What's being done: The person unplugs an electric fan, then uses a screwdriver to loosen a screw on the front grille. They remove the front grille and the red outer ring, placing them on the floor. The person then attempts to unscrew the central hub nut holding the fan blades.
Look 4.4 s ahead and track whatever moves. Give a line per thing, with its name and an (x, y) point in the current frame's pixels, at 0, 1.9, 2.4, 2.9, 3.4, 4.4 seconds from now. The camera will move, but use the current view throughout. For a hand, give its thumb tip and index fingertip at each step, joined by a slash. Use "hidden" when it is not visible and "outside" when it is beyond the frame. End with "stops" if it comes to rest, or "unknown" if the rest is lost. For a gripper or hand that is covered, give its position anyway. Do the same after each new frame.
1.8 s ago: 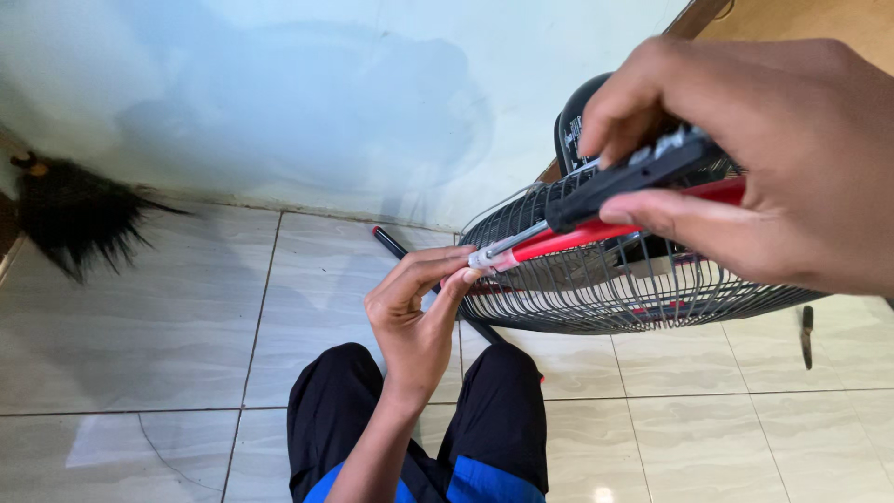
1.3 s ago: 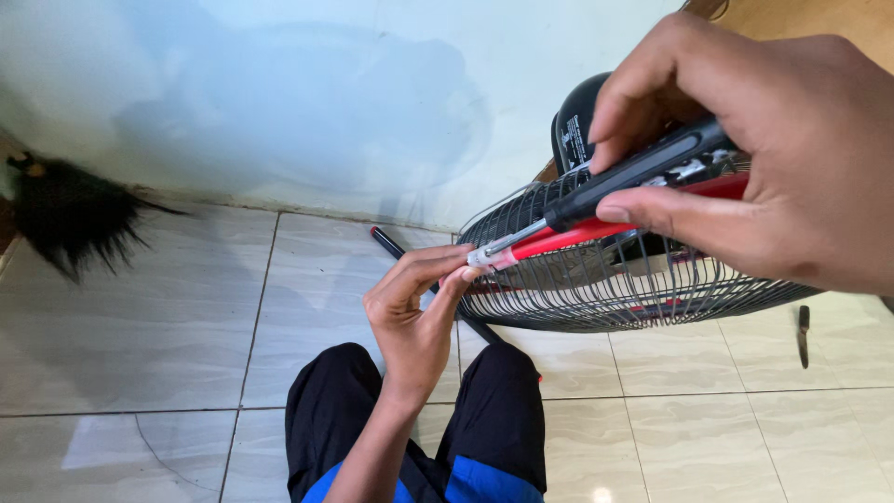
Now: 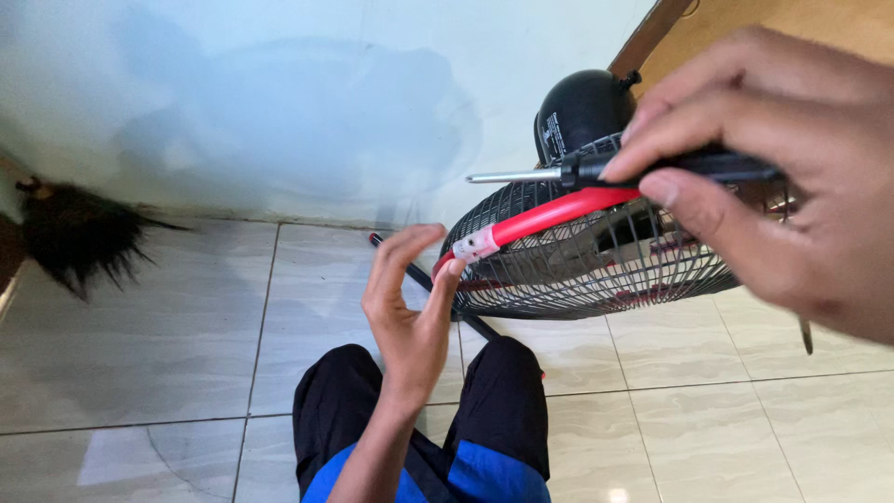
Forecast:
black-handled screwdriver: (622, 169) (408, 261) (695, 218) (672, 160) (657, 149) (643, 120)
black wire front grille with red center badge: (615, 279) (650, 354) (702, 333) (632, 301) (608, 304) (591, 296)
red plastic outer ring: (601, 207) (644, 210) (644, 220) (615, 188) (597, 197) (580, 188)
left hand: (454, 255)/(446, 237) (455, 235)/(446, 209) (736, 210)/(745, 176) (692, 150)/(711, 133) (707, 163)/(688, 147) (694, 176)/(626, 143)
right hand: (651, 191)/(628, 171) (789, 255)/(802, 232) (859, 233)/(866, 193) (864, 180)/(863, 157) (841, 193)/(834, 177) (855, 199)/(804, 181)

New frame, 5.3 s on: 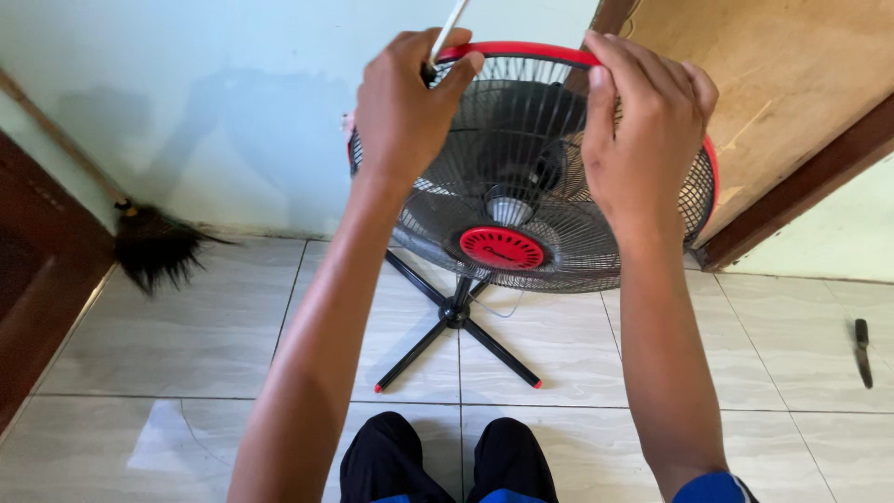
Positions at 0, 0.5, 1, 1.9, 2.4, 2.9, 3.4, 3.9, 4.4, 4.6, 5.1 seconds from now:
black-handled screwdriver: (433, 56) (347, 261) (293, 392) hidden hidden hidden hidden (349, 404) stops
black wire front grille with red center badge: (507, 219) (514, 211) (514, 211) (514, 211) (514, 211) (520, 215) (531, 217) (517, 211) stops
red plastic outer ring: (528, 154) (540, 151) (540, 151) (540, 151) (540, 151) (515, 152) (515, 156) (504, 152) (502, 147) (493, 145) (495, 143)
left hand: (479, 49)/(459, 31) (343, 254)/(349, 225) (280, 382)/(279, 366) (300, 352)/(306, 348) (351, 143)/(349, 134) (656, 55)/(637, 43) (629, 54)/(628, 22) (386, 215)/(378, 213) (384, 215)/(369, 216) stops
right hand: (600, 66)/(591, 36) (357, 288)/(357, 237) (286, 383)/(279, 376) (347, 347)/(337, 352) (518, 273)/(486, 262) (697, 66)/(676, 54) (711, 61)/(685, 55) (709, 43)/(685, 42) (801, 118)/(746, 98) (786, 117)/(734, 98) (791, 147)/(732, 131)

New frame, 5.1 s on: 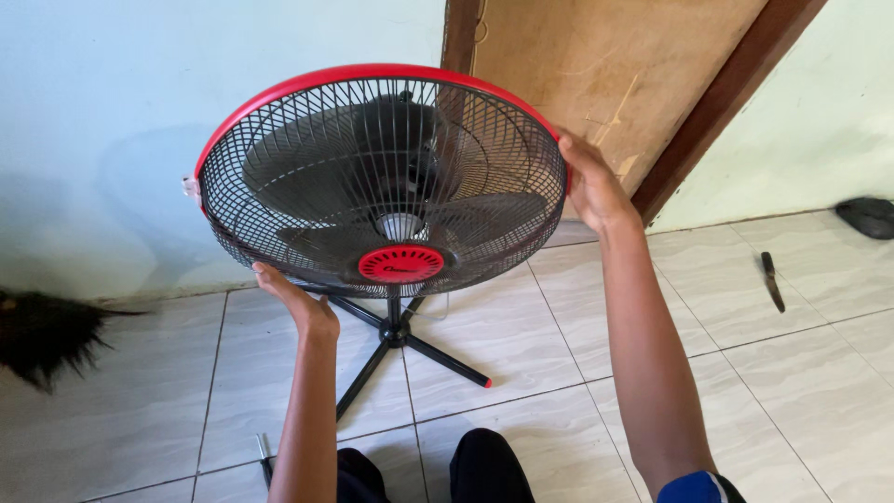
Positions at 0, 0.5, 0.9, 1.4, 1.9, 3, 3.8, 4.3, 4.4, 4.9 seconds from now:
black wire front grille with red center badge: (398, 232) (397, 231) (395, 234) (400, 229) (410, 224) (415, 226) (415, 219) (428, 225) (427, 224) (436, 239)
red plastic outer ring: (383, 170) (382, 170) (380, 172) (386, 167) (394, 161) (391, 162) (391, 153) (393, 159) (392, 159) (374, 160)
left hand: (256, 271)/(256, 272) (258, 271)/(258, 268) (255, 274)/(255, 268) (263, 271)/(263, 268) (266, 265)/(267, 265) (268, 266)/(269, 265) (252, 242)/(242, 236) (290, 245)/(233, 235) (288, 248)/(230, 237) (278, 255)/(230, 249)
right hand: (569, 138)/(535, 131) (576, 157)/(544, 146) (575, 191)/(543, 177) (572, 190)/(553, 172) (554, 214)/(530, 200) (510, 233)/(482, 222) (504, 247)/(485, 233) (459, 252)/(440, 240) (459, 251)/(441, 239) (456, 260)/(440, 255)

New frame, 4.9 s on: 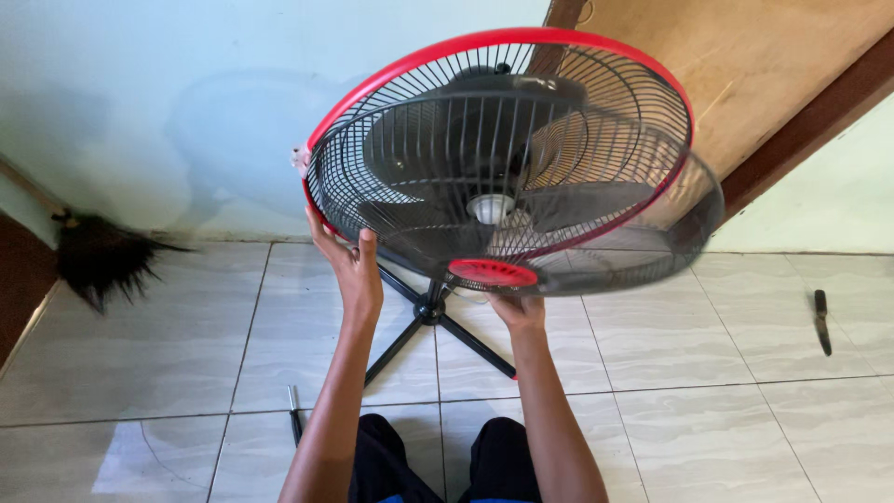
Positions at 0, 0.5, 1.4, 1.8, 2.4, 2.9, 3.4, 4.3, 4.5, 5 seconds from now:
black wire front grille with red center badge: (503, 231) (489, 282) (748, 414) outside outside outside outside outside stops
left hand: (366, 230)/(308, 212) (336, 246)/(300, 192) (562, 310)/(563, 258) (824, 450)/(822, 399) outside outside outside outside outside (640, 457)/(659, 431)
right hand: (524, 258)/(507, 250) (545, 278)/(532, 272) outside/(840, 489) outside outside outside outside outside outside outside/(775, 492)

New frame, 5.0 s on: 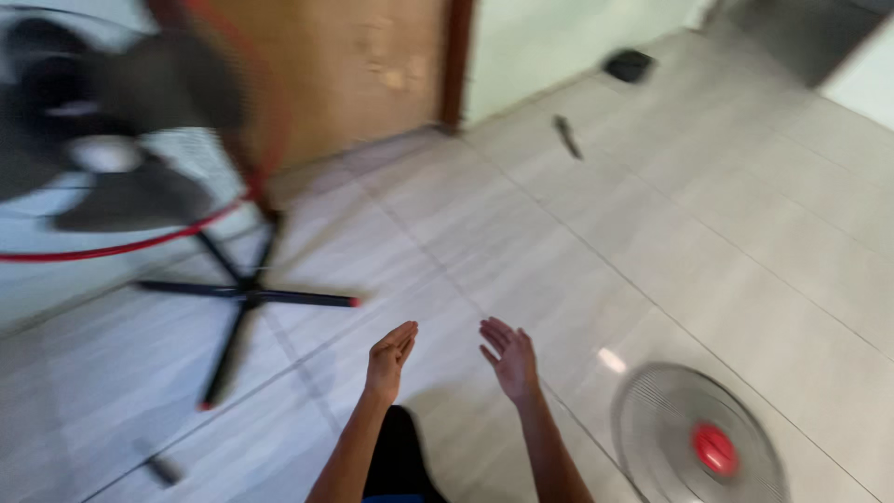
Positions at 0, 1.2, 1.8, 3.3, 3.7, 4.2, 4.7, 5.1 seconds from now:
red plastic outer ring: (91, 112) (91, 112) (62, 86) (62, 106) (45, 278) (6, 257) (212, 286) (320, 342)
left hand: (398, 355)/(408, 327) outside outside outside outside outside (178, 252)/(184, 214) (313, 262)/(323, 249)
right hand: (522, 331)/(494, 320) (57, 236)/(43, 235) outside outside outside outside (221, 262)/(217, 267) (369, 285)/(370, 280)

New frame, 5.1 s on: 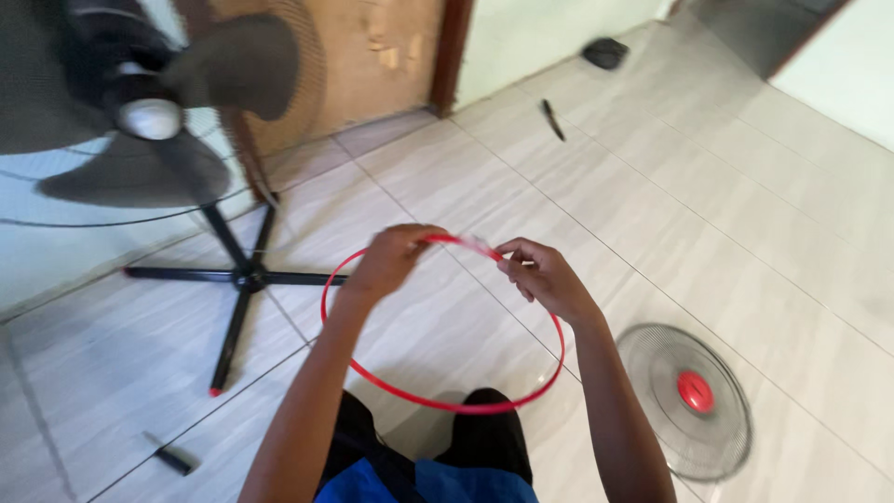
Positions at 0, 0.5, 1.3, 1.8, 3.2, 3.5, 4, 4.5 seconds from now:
red plastic outer ring: (443, 323) (525, 307) (543, 279) (552, 268) (561, 297) stops
left hand: (433, 243)/(445, 230) (416, 245)/(427, 247) (487, 277)/(491, 277) (486, 285)/(475, 283) (225, 245)/(241, 234) (103, 276)/(127, 258) (69, 284)/(91, 269) (11, 220)/outside
right hand: (501, 263)/(494, 260) (654, 312)/(662, 294) (580, 326)/(592, 328) (607, 300)/(604, 305) (390, 241)/(362, 231) (280, 232)/(252, 223) (181, 197)/(170, 194) (130, 84)/(135, 127)

